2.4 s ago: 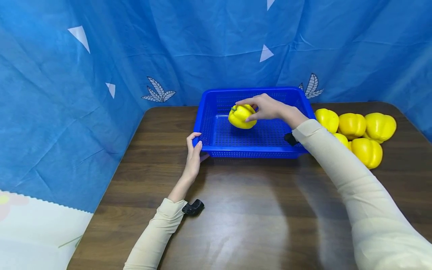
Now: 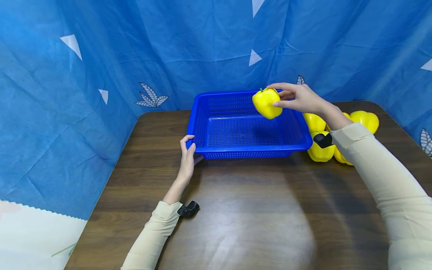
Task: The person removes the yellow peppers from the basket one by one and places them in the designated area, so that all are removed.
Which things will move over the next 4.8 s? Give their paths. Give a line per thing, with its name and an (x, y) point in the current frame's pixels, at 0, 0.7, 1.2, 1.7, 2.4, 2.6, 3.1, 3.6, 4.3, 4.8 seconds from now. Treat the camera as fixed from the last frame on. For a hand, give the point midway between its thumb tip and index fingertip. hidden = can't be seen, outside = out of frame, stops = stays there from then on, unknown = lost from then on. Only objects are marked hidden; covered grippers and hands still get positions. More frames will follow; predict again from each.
yellow bell pepper: (267, 103) (278, 98) (290, 97) (301, 99) (315, 105) (319, 105) (330, 109) (338, 113) (353, 117) (375, 121)
right hand: (272, 94) (287, 88) (302, 87) (314, 89) (329, 95) (333, 97) (345, 101) (355, 105) (369, 110) (392, 113)

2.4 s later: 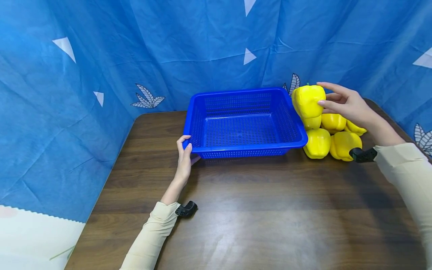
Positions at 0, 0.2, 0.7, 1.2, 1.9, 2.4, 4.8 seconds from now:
yellow bell pepper: (308, 102) (313, 103) (324, 106) (332, 110) (347, 113) (367, 116) (376, 146)
right hand: (323, 92) (327, 94) (338, 98) (347, 102) (362, 106) (384, 108) (391, 136)

